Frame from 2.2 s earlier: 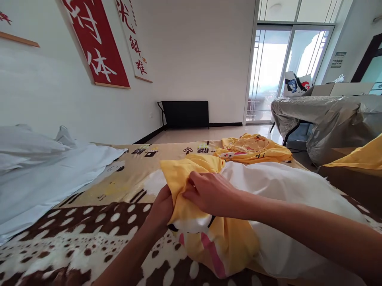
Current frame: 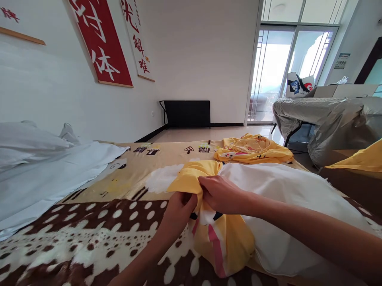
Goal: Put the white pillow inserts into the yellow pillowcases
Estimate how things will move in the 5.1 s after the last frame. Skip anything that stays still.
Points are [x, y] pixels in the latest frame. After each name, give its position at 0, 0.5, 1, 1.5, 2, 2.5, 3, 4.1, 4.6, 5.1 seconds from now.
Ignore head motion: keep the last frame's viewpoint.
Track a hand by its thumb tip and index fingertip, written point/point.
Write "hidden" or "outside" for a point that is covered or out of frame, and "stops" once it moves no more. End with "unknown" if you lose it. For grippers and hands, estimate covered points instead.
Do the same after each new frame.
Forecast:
left hand: [199, 191]/[199, 190] [189, 190]/[190, 187] [200, 195]/[198, 195] [202, 194]/[202, 193] [198, 194]/[196, 195] [198, 188]/[198, 190] [202, 199]/[200, 195] [201, 202]/[201, 192] [197, 202]/[192, 213] [197, 206]/[199, 192]
right hand: [204, 193]/[205, 194] [204, 188]/[208, 191] [198, 188]/[206, 189] [200, 195]/[199, 194] [202, 195]/[208, 195] [200, 198]/[204, 194] [203, 192]/[206, 194] [208, 190]/[196, 191] [206, 184]/[206, 187] [202, 189]/[204, 191]

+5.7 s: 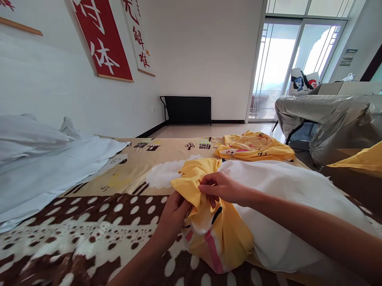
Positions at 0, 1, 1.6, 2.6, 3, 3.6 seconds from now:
yellow rabbit-print pillowcase: [215, 213] [214, 214] [213, 214] [211, 219] [195, 206] [187, 221]
left hand: [199, 194]/[199, 190] [197, 194]/[198, 196] [195, 203]/[194, 195] [190, 196]/[189, 184] [153, 191]/[153, 189] [142, 230]/[141, 230]
right hand: [197, 189]/[205, 195] [196, 201]/[207, 198] [199, 199]/[208, 196] [197, 210]/[203, 213] [222, 191]/[227, 189] [204, 238]/[214, 224]

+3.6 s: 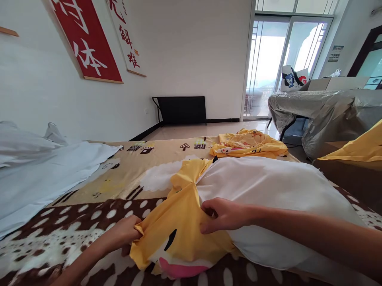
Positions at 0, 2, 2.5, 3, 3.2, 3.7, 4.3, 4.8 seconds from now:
yellow rabbit-print pillowcase: [182, 222] [186, 207] [192, 206] [189, 210] [181, 212] [194, 216] [194, 209] [192, 211]
right hand: [198, 239]/[207, 224] [219, 215]/[222, 217] [217, 203]/[227, 196] unknown

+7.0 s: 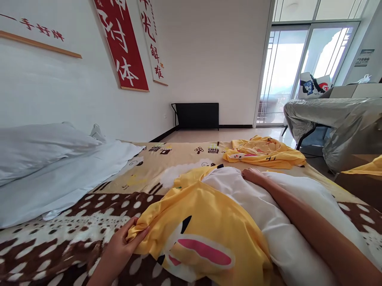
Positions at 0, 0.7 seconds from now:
white pillow insert: [281, 218] [317, 195]
right hand: [241, 178]/[243, 175] [298, 120]/[298, 125]

